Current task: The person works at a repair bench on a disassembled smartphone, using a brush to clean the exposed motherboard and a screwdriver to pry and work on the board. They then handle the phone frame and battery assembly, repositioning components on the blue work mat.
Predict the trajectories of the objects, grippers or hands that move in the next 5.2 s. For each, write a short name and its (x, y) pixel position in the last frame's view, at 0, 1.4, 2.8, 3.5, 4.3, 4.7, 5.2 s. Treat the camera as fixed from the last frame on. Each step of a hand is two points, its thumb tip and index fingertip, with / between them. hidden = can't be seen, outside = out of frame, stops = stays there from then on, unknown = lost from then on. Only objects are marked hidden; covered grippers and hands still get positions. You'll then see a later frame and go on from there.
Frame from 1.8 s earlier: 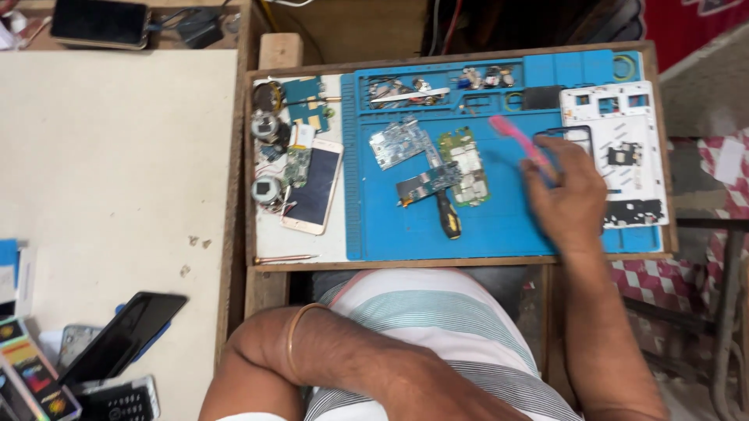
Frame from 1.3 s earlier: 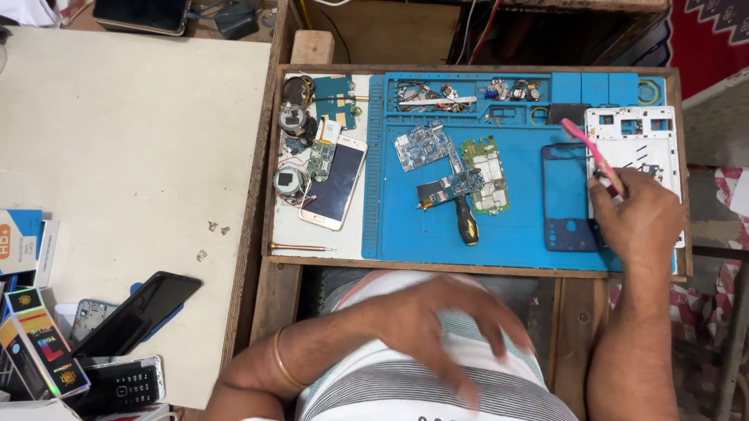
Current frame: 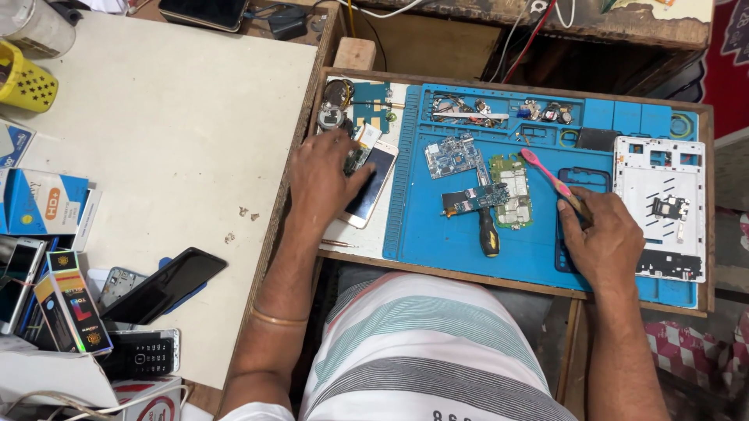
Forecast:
pink toothbrush: (559, 187) (557, 186) (571, 202) stops
smartphone body with screen: (367, 185) (373, 175) (456, 206) (417, 234) (424, 228) stops
keypad phone board with small screen: (359, 150) (425, 157) stops
left hand: (375, 171)/(356, 147) (367, 193)/(343, 123) (447, 225)/(446, 210) (411, 193)/(407, 174) (432, 203)/(410, 169) (444, 206)/(423, 173) (460, 229)/(433, 177)
right hand: (562, 202)/(573, 192) (559, 206)/(570, 193) (513, 231)/(542, 191) (439, 282)/(438, 251) (453, 284)/(446, 250) (451, 280)/(450, 239) (448, 286)/(442, 243)

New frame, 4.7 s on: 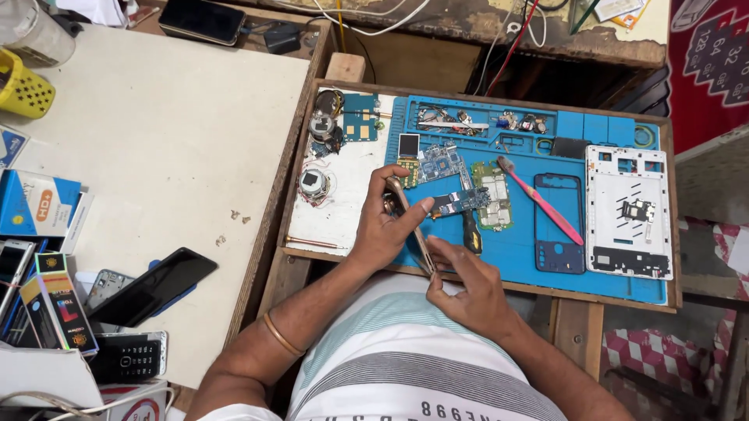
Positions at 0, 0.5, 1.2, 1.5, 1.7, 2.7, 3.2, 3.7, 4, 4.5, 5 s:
smartphone body with screen: (412, 227) (409, 229) (414, 231) (424, 243) (426, 247) (426, 255) (408, 194) (412, 193) (413, 193) (408, 203) (404, 204)
left hand: (427, 205)/(407, 174) (441, 226)/(416, 179) (429, 263)/(419, 172) (438, 278)/(433, 185) (441, 282)/(433, 193) (438, 292)/(432, 199) (409, 193)/(386, 150) (415, 195)/(388, 154) (419, 199)/(386, 154) (414, 212)/(377, 163) (406, 203)/(379, 163)
right hand: (433, 276)/(432, 236) (432, 283)/(426, 242) (431, 285)/(428, 235) (445, 263)/(441, 221) (447, 259)/(445, 211) (448, 229)/(439, 212) (446, 254)/(443, 220) (450, 248)/(448, 218) (449, 250)/(447, 220) (439, 256)/(436, 217) (440, 259)/(438, 227)

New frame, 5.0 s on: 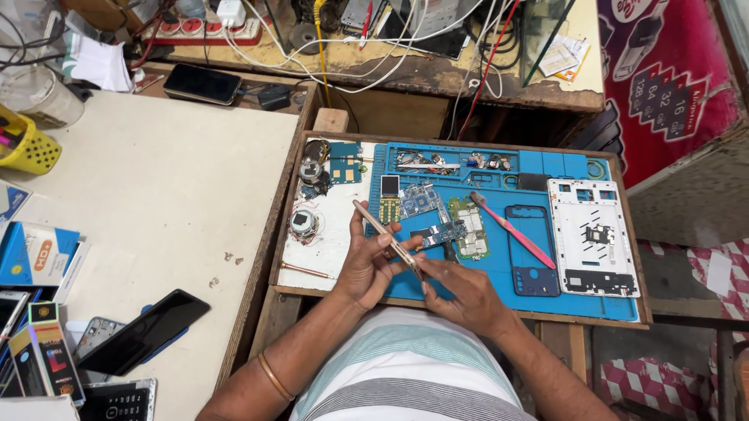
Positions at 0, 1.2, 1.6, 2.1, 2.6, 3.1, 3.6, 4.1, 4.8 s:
smartphone body with screen: (387, 239) (397, 255) (411, 276) (441, 259) (422, 242) (408, 278) (414, 285) (418, 288) (413, 292)
left hand: (389, 238)/(363, 203) (408, 272)/(368, 197) (424, 318)/(407, 214) (415, 299)/(425, 247) (396, 235)/(383, 199) (430, 290)/(415, 230) (445, 303)/(427, 239) (438, 298)/(428, 248) (436, 306)/(425, 258)
right hand: (424, 289)/(419, 258) (436, 291)/(430, 264) (431, 276)/(425, 236) (475, 247)/(477, 217) (444, 274)/(454, 258) (443, 275)/(439, 245) (443, 274)/(435, 250) (444, 275)/(435, 254) (440, 283)/(434, 266)

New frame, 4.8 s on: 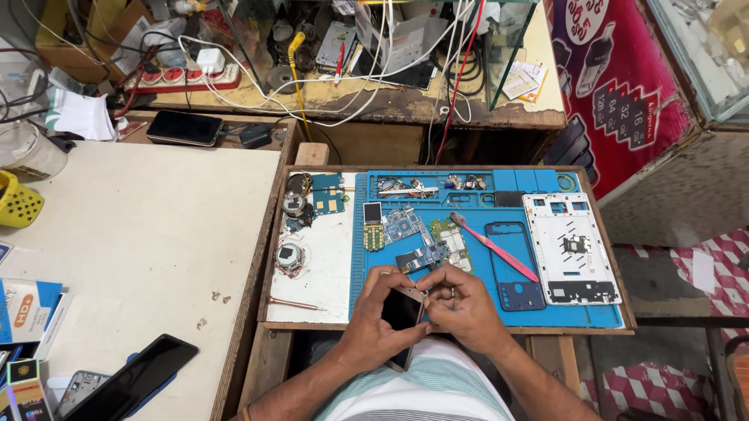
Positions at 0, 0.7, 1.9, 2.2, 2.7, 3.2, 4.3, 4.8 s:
smartphone body with screen: (403, 318) (397, 320) (388, 311) (389, 298) (375, 267) (372, 256) (294, 243) (305, 237)
gold phone back cover with battery: hidden hidden hidden hidden (408, 255) (412, 241) (362, 245) (335, 247)
left hand: (426, 331)/(411, 283) (423, 331)/(406, 286) (410, 304)/(386, 268) (400, 280)/(375, 247) (369, 239)/(375, 210) (352, 229)/(369, 193) (239, 217)/(264, 181) (250, 212)/(282, 183)
right hand: (428, 307)/(421, 290) (417, 294)/(413, 288) (414, 341)/(400, 308) (418, 339)/(403, 285) (425, 294)/(420, 259) (434, 276)/(440, 236) (384, 271)/(388, 234) (381, 292)/(377, 268)

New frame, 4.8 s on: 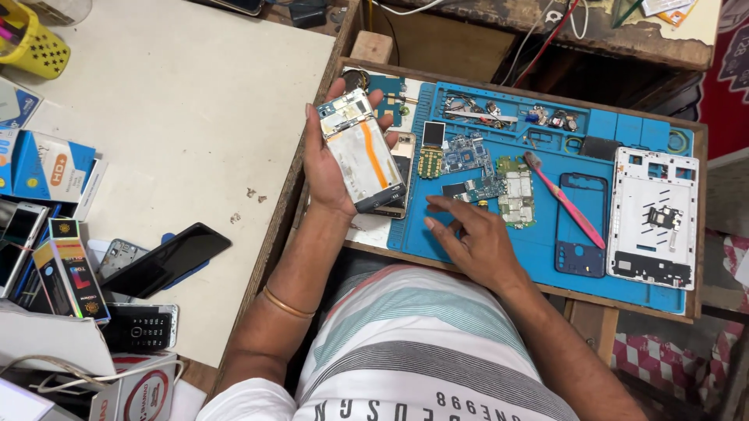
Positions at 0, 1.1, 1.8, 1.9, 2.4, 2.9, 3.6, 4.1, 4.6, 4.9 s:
smartphone body with screen: (360, 150) (419, 187) (434, 191) (434, 187) (440, 196) (438, 212) (422, 234) stops
black and yellow screwdriver: (483, 221) (483, 221) (523, 219) (540, 214) (601, 199) (711, 252) (632, 329) (585, 373) (618, 326) (642, 293)
left hand: (305, 109)/(344, 79) (384, 138)/(434, 134) (414, 153)/(440, 146) (413, 152)/(432, 135) (418, 158)/(451, 146) (436, 183)/(456, 170) (426, 205)/(442, 191) (414, 209)/(430, 192) (424, 209)/(434, 189) (424, 211)/(437, 191)
right hand: (430, 225)/(430, 199) (518, 202)/(529, 192) (515, 218)/(515, 199) (525, 212)/(535, 193) (598, 201)/(622, 178) (695, 237)/(710, 229) (652, 290)/(636, 271) (579, 375)/(569, 363) (530, 391)/(594, 369) (545, 393)/(579, 349)

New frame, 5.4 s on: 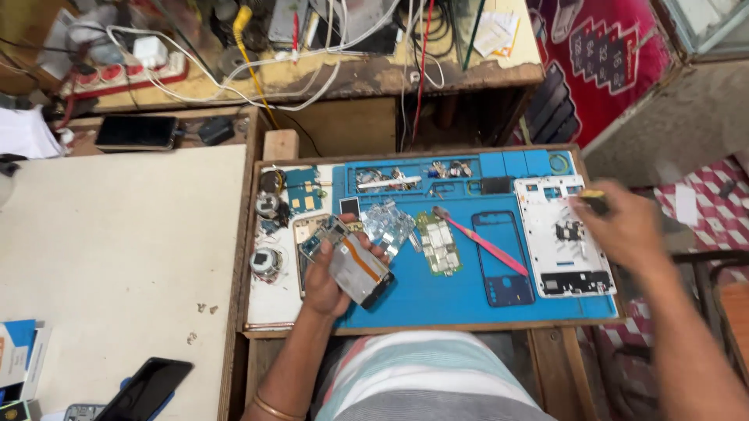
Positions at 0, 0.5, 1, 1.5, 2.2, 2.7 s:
smartphone body with screen: (350, 262) (341, 266) (368, 261) (379, 229) (393, 245) (402, 250)
black and yellow screwdriver: (592, 201) (388, 158) (386, 171) (474, 213) (467, 244) (443, 253)
left hand: (325, 243)/(353, 221) (300, 245)/(340, 223) (331, 237)/(374, 222) (320, 213)/(367, 184) (388, 226)/(392, 217) (404, 231)/(396, 216)
right hand: (573, 206)/(586, 194) (374, 167)/(385, 151) (375, 183)/(383, 165) (451, 214)/(450, 216) (454, 243)/(463, 232) (422, 263)/(428, 246)

